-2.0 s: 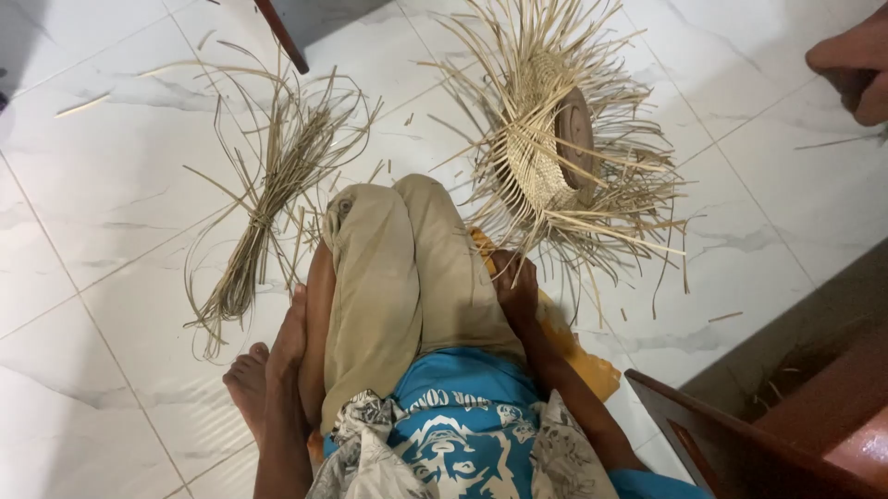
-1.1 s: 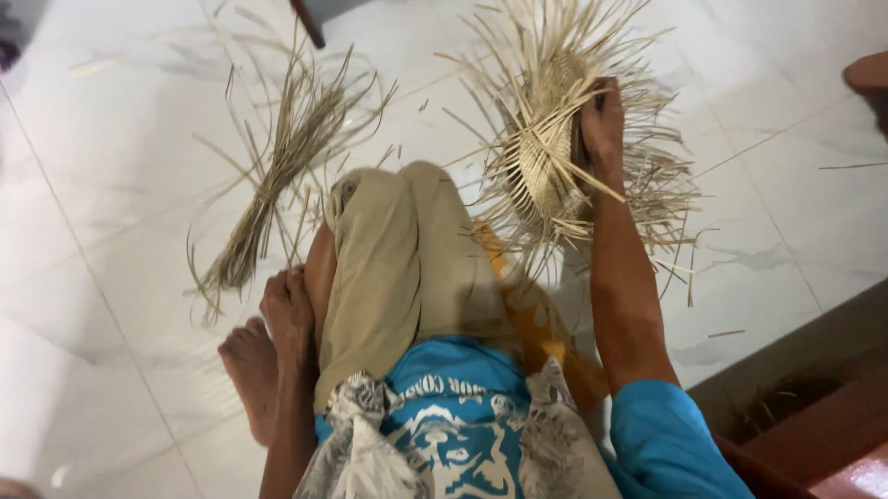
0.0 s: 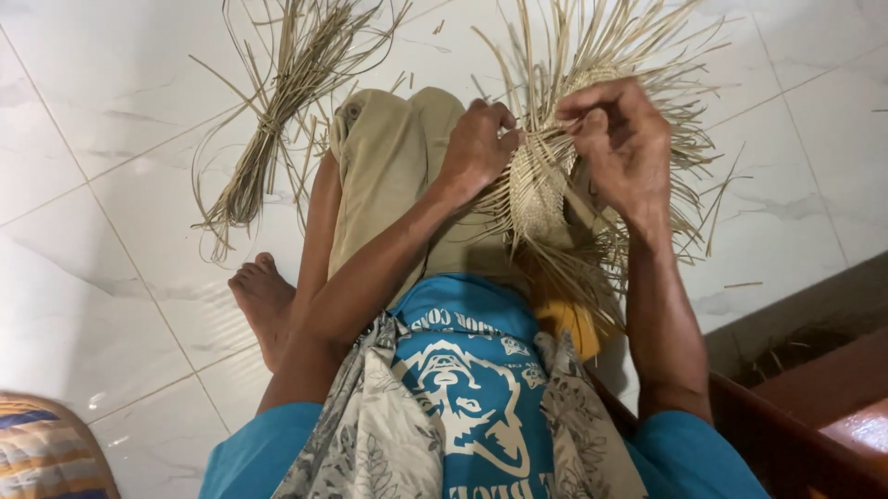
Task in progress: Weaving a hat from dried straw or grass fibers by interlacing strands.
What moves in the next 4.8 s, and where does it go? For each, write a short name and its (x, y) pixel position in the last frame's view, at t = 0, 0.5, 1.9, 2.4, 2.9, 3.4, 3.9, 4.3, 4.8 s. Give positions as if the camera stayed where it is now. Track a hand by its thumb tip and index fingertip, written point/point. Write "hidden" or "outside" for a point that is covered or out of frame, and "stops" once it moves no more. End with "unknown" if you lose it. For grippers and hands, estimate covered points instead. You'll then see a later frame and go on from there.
left hand: (515, 137)/(512, 129) (515, 139)/(517, 148) (520, 147)/(519, 147) (518, 140)/(522, 146) (518, 140)/(520, 147) (521, 141)/(521, 146) (520, 145)/(519, 147) (529, 149)/(523, 150) (528, 149)/(528, 142)
right hand: (591, 108)/(577, 106) (525, 167)/(538, 167) (527, 121)/(528, 124) (542, 156)/(539, 148) (540, 153)/(543, 136) (545, 154)/(545, 145) (555, 100)/(559, 88) (541, 140)/(545, 130) (537, 131)/(539, 127)

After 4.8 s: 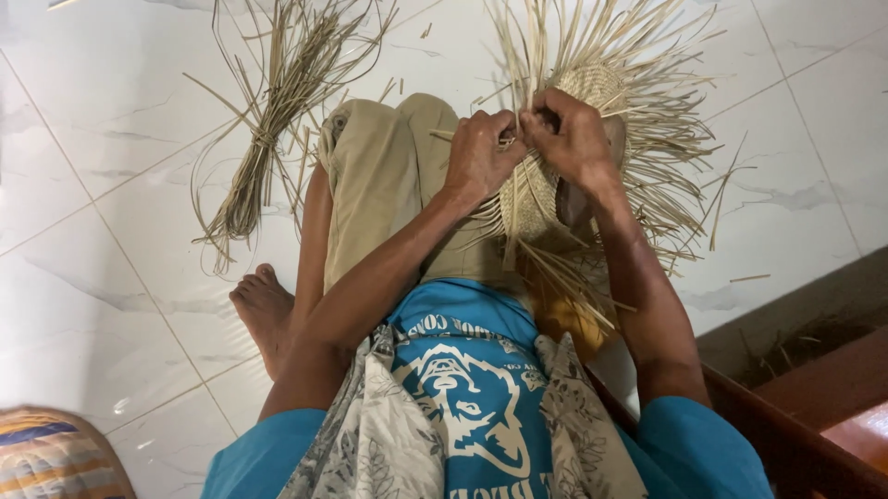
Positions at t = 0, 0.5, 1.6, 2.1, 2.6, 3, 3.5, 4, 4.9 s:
right hand: (528, 124)/(530, 119) (532, 172)/(526, 168) (538, 136)/(529, 149) (533, 135)/(540, 132) (514, 158)/(522, 139) (523, 146)/(519, 147) (532, 128)/(532, 126) (535, 100)/(535, 107) (542, 130)/(530, 114)

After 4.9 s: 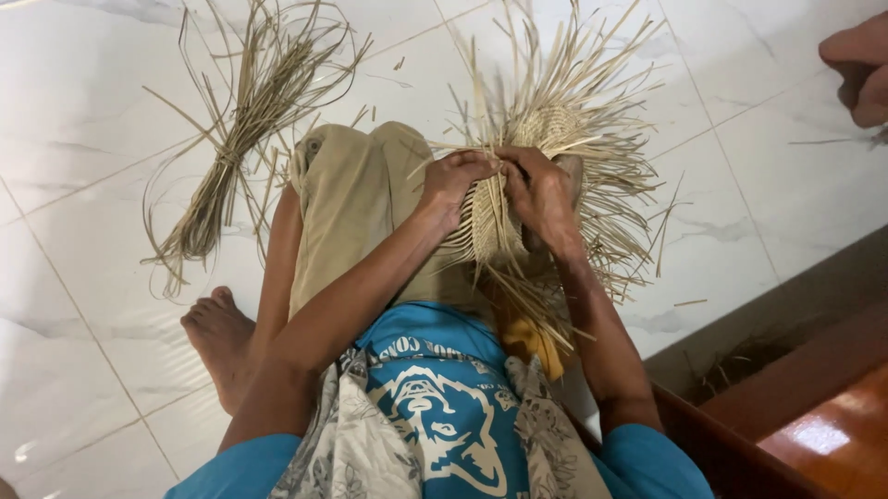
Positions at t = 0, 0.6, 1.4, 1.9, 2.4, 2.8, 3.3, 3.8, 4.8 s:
right hand: (507, 166)/(496, 151) (507, 165)/(502, 159) (510, 161)/(500, 156) (494, 178)/(498, 172) (490, 187)/(500, 181) (505, 184)/(509, 180) (516, 184)/(505, 171) (505, 170)/(501, 161) (507, 176)/(504, 178)

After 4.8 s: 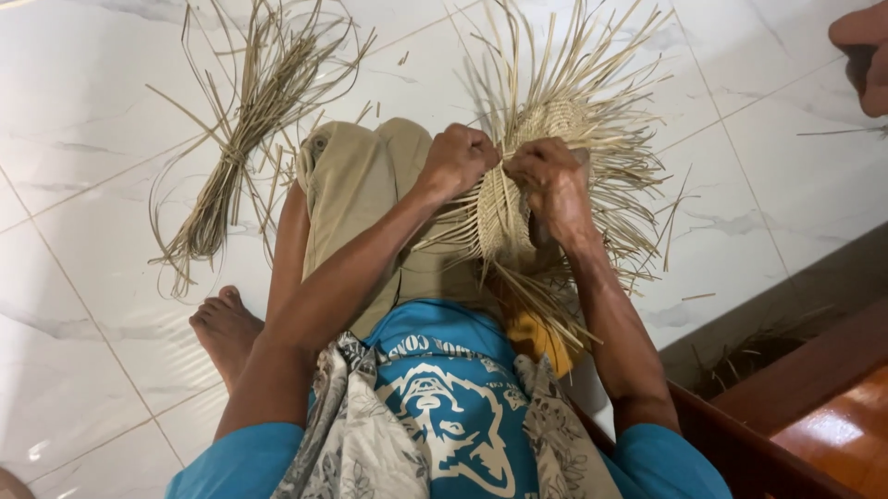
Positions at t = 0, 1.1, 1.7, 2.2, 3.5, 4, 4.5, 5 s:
left hand: (495, 159)/(496, 163) (502, 161)/(502, 159) (506, 161)/(499, 163) (500, 156)/(501, 145) (486, 147)/(493, 156) (495, 150)/(493, 153) (485, 159)/(490, 167) (485, 154)/(488, 161)
right hand: (510, 170)/(507, 171) (512, 155)/(517, 150) (527, 188)/(510, 186) (512, 160)/(510, 151) (486, 178)/(491, 162) (515, 146)/(523, 146) (502, 160)/(504, 147) (504, 154)/(506, 142)

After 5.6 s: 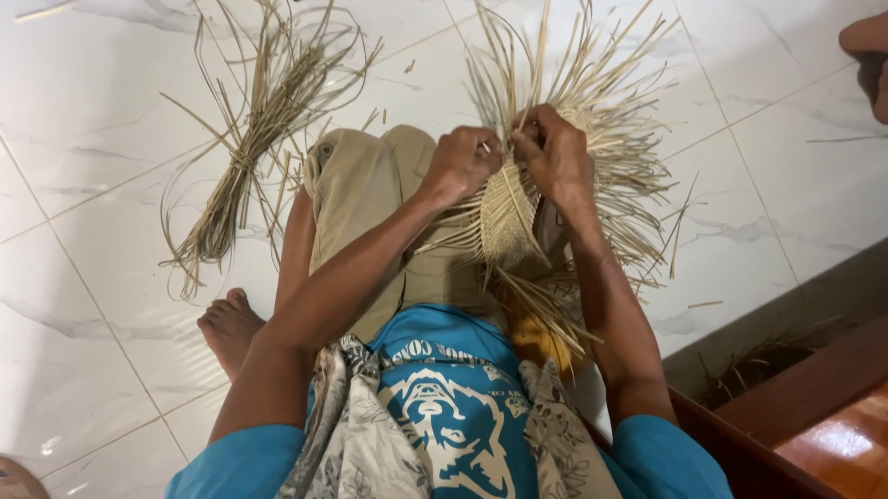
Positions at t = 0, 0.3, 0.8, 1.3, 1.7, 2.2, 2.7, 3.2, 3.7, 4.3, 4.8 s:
left hand: (496, 162)/(502, 157) (495, 161)/(501, 161) (499, 164)/(500, 171) (504, 159)/(510, 159) (508, 165)/(501, 162) (515, 148)/(505, 150) (493, 156)/(492, 149) (495, 161)/(492, 168) (489, 156)/(492, 162) (493, 158)/(496, 167) (497, 154)/(498, 160)
right hand: (516, 139)/(516, 127) (516, 174)/(513, 172) (527, 120)/(529, 109) (518, 169)/(517, 167) (522, 176)/(511, 158) (521, 152)/(513, 146) (505, 172)/(500, 169) (516, 164)/(522, 162) (639, 132)/(645, 104) (504, 170)/(516, 167) (539, 154)/(531, 139)

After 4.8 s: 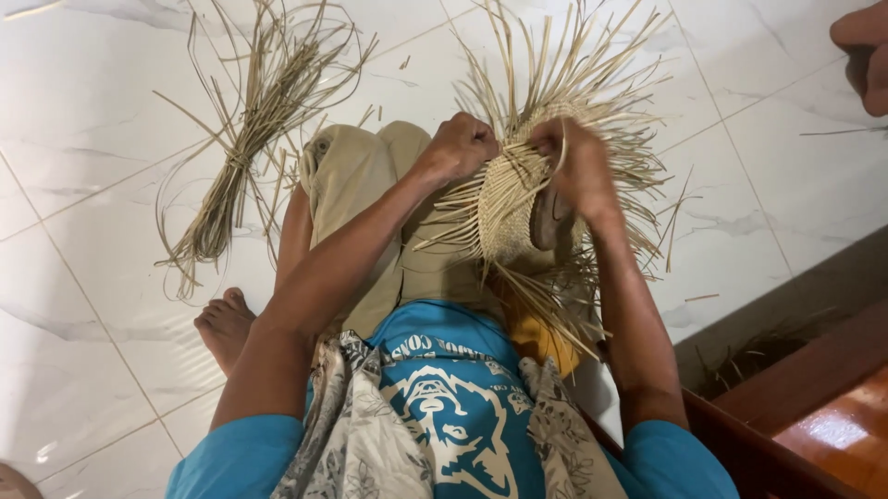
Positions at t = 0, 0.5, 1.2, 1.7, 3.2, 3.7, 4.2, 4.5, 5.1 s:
left hand: (495, 152)/(496, 158) (493, 151)/(502, 156) (496, 154)/(497, 156) (498, 153)/(499, 159) (505, 158)/(511, 151) (507, 132)/(488, 148) (475, 149)/(487, 157) (486, 156)/(490, 160) (494, 153)/(499, 146)
right hand: (537, 151)/(529, 136) (503, 153)/(509, 139) (511, 138)/(512, 125) (512, 166)/(509, 169) (505, 166)/(502, 159) (524, 161)/(524, 151) (493, 174)/(502, 179) (513, 149)/(518, 146) (501, 155)/(504, 127)

